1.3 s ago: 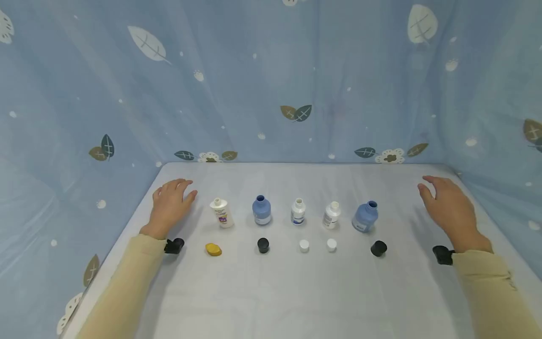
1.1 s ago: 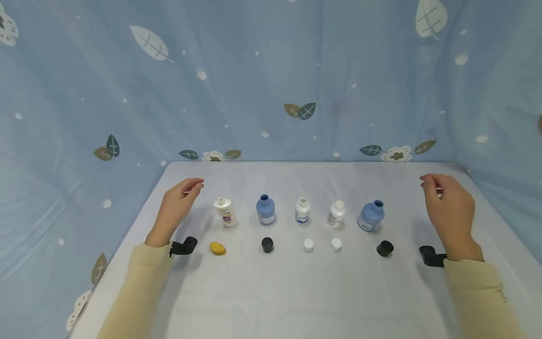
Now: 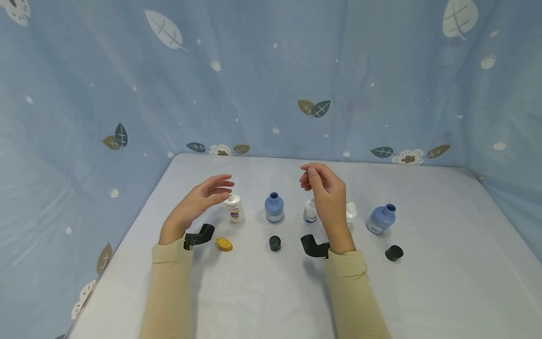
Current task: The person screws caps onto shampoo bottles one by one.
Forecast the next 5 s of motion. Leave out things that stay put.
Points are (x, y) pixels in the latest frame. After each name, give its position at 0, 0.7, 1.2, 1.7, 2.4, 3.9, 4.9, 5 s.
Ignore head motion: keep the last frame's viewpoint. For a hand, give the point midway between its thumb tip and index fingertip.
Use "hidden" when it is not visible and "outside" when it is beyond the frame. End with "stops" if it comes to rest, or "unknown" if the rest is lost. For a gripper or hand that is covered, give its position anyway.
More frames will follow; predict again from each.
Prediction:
yellow oval bottle cap: (224, 244) (224, 244) (224, 244) (224, 244) (223, 244) (231, 242) (234, 217) (235, 212)
left hand: (226, 187) (230, 201) (228, 199) (230, 199) (228, 200) (232, 199) stops
right hand: (305, 170) (263, 189) (227, 220) (222, 234) (217, 249) (226, 246) (224, 218) (227, 213)

